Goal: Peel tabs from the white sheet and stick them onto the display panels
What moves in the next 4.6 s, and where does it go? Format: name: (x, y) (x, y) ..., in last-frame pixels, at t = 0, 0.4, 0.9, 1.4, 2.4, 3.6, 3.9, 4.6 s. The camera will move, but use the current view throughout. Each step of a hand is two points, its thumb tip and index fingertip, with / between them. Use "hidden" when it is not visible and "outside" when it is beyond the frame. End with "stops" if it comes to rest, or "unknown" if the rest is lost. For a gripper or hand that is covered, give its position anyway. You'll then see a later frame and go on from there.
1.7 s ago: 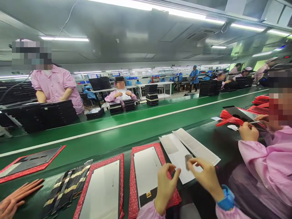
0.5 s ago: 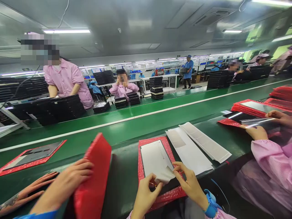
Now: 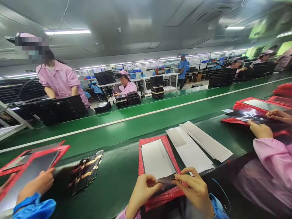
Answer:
left hand: (161, 184)/(159, 188) (159, 185)/(158, 185) (158, 182)/(157, 187) (175, 198)/(163, 182) (161, 186)/(161, 191) (163, 181)/(162, 182) stops
right hand: (178, 181)/(175, 177) (181, 193)/(176, 189) (182, 185)/(179, 182) (179, 182)/(178, 180) (179, 181)/(178, 181) (178, 175)/(179, 178) (177, 175)/(179, 178) (182, 180)/(180, 179)

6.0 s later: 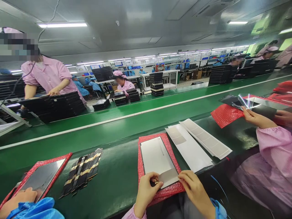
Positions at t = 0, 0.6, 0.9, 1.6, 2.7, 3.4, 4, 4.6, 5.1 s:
grey adhesive tab: (169, 177) (168, 177) (167, 176) (167, 177) (167, 177) (124, 196) (116, 200) hidden hidden
silver display panel: (157, 162) (157, 162) (157, 162) (157, 162) (157, 163) (118, 176) outside stops
red bubble-wrap sleeve: (158, 167) (158, 167) (158, 167) (158, 167) (158, 166) (118, 179) outside stops
left hand: (162, 182)/(161, 178) (160, 176)/(163, 177) (158, 176)/(160, 170) (148, 173)/(148, 164) (141, 164)/(140, 165) (100, 179)/(99, 181) (160, 147)/(162, 151) (149, 147)/(155, 152) (177, 138)/(178, 140)
right hand: (183, 181)/(178, 177) (169, 198)/(164, 187) (160, 198)/(158, 182) (158, 194)/(157, 177) (178, 188)/(176, 174) (191, 170)/(187, 157) (179, 141)/(177, 140) stops

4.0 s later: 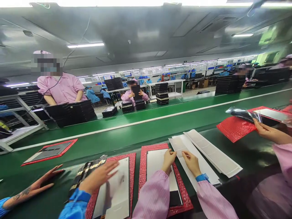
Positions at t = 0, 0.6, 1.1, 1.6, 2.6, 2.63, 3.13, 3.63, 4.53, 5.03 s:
grey adhesive tab: (181, 153) (185, 151) (186, 151) (185, 150) (185, 152) (186, 151) (187, 154) (208, 155) (176, 172) (170, 189)
left hand: (162, 159)/(164, 163) (152, 158)/(157, 163) (181, 150)/(182, 152) (183, 151)/(183, 152) (183, 153)/(181, 150) (183, 154)/(181, 150) (178, 155)/(181, 153) (181, 153)/(182, 149) (169, 179)/(164, 171) (160, 188)/(156, 180)
right hand: (183, 153)/(181, 151) (182, 154)/(180, 154) (183, 153)/(181, 154) (184, 153)/(182, 153) (184, 154)/(184, 153) (184, 154)/(184, 153) (188, 153)/(189, 153) (212, 157)/(211, 156) (179, 180)/(185, 167) (181, 190)/(181, 191)

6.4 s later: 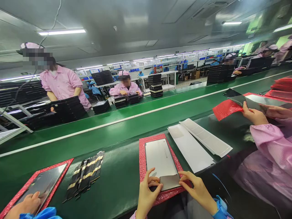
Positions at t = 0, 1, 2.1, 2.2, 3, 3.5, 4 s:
left hand: (161, 183)/(155, 169) (162, 184)/(153, 167) (162, 187)/(154, 168) (162, 187)/(154, 168) (156, 185)/(149, 172) (153, 187)/(148, 173) (153, 185)/(147, 171)
right hand: (182, 181)/(178, 172) (182, 181)/(178, 174) (181, 182)/(178, 176) (182, 182)/(178, 176) (170, 198)/(166, 189) (171, 200)/(171, 182) (161, 198)/(161, 180)

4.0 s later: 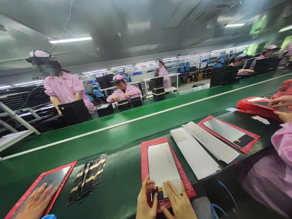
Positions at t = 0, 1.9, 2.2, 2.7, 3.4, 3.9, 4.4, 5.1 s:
grey adhesive tab: (179, 136) (179, 136) (179, 136) (183, 131) (181, 132) (185, 135) (203, 131) (172, 163)
silver display panel: (164, 168) hidden (45, 193) stops
red bubble-wrap sleeve: (165, 172) hidden (44, 195) stops
right hand: (164, 206)/(164, 186) (190, 146)/(187, 141) (180, 138)/(178, 137) (180, 138)/(179, 138) (181, 138)/(179, 139) (187, 135)/(186, 136) (205, 131)/(204, 132) (180, 173)/(178, 165)

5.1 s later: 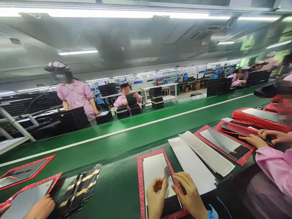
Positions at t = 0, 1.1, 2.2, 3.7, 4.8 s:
grey adhesive tab: (167, 175) (169, 203) stops
left hand: (167, 181)/(167, 184) (163, 204)/(161, 206) (163, 207)/(162, 205) (160, 202)/(161, 205) (158, 198)/(158, 194)
right hand: (175, 187)/(173, 177) (181, 202)/(177, 185) (181, 202)/(176, 189) outside/(162, 217) (169, 214)/(163, 198)

